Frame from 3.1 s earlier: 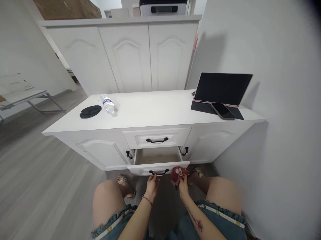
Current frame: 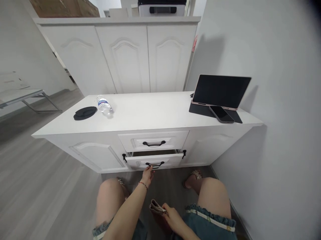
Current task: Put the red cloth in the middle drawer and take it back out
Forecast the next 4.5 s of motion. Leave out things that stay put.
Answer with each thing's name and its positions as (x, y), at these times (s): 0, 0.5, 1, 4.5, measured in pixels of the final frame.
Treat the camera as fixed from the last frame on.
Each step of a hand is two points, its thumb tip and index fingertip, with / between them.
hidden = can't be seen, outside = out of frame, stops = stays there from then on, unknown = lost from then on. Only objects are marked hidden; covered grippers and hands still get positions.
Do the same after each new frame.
left hand: (153, 165)/(151, 167) (153, 159)/(151, 160) (154, 179)/(153, 180) (151, 195)/(149, 196)
right hand: (165, 214)/(161, 213) (164, 208)/(163, 208) (162, 207)/(161, 207) unknown

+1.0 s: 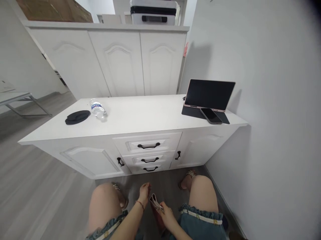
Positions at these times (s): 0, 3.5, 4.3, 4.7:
left hand: (150, 182)/(149, 183) (147, 197)/(145, 199) (145, 148)/(143, 149) (145, 147)/(142, 149)

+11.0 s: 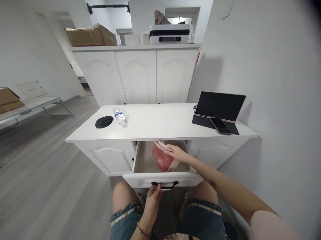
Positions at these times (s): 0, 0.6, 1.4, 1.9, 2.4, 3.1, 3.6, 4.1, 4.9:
red cloth: (164, 157) (213, 149) (163, 159) (141, 164) (148, 167) (175, 166) (185, 171) (166, 176) (136, 170)
white drawer with black handle: (164, 178) (164, 167) (164, 164) hidden hidden (163, 162) stops
left hand: (160, 185)/(158, 187) (160, 172)/(158, 175) (160, 172)/(158, 169) unknown
right hand: (165, 151)/(165, 151) (216, 151)/(215, 147) (160, 173)/(156, 172) (140, 178)/(138, 177) (146, 179)/(143, 177) (178, 175)/(171, 170) (180, 175)/(180, 171) (165, 174)/(165, 173) (147, 169)/(144, 166)

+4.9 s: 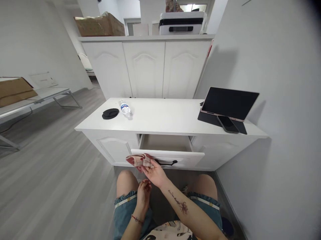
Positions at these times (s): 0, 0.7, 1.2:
red cloth: (139, 161) (164, 159) (185, 163)
left hand: (148, 181)/(146, 182) (159, 170)/(157, 168) (162, 163)/(160, 164)
right hand: (150, 160)/(147, 157) (178, 158)/(174, 156) (197, 162)/(196, 160)

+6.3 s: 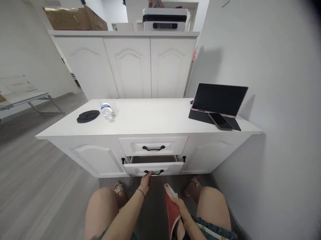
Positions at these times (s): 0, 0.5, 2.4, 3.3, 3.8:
red cloth: hidden (173, 205) (146, 179) (143, 164) (144, 162)
white drawer with black handle: (154, 168) (154, 178) (151, 196) (149, 189) hidden
left hand: (152, 171)/(151, 174) (152, 184)/(151, 187) (153, 202)/(150, 207) (152, 202)/(150, 207) unknown

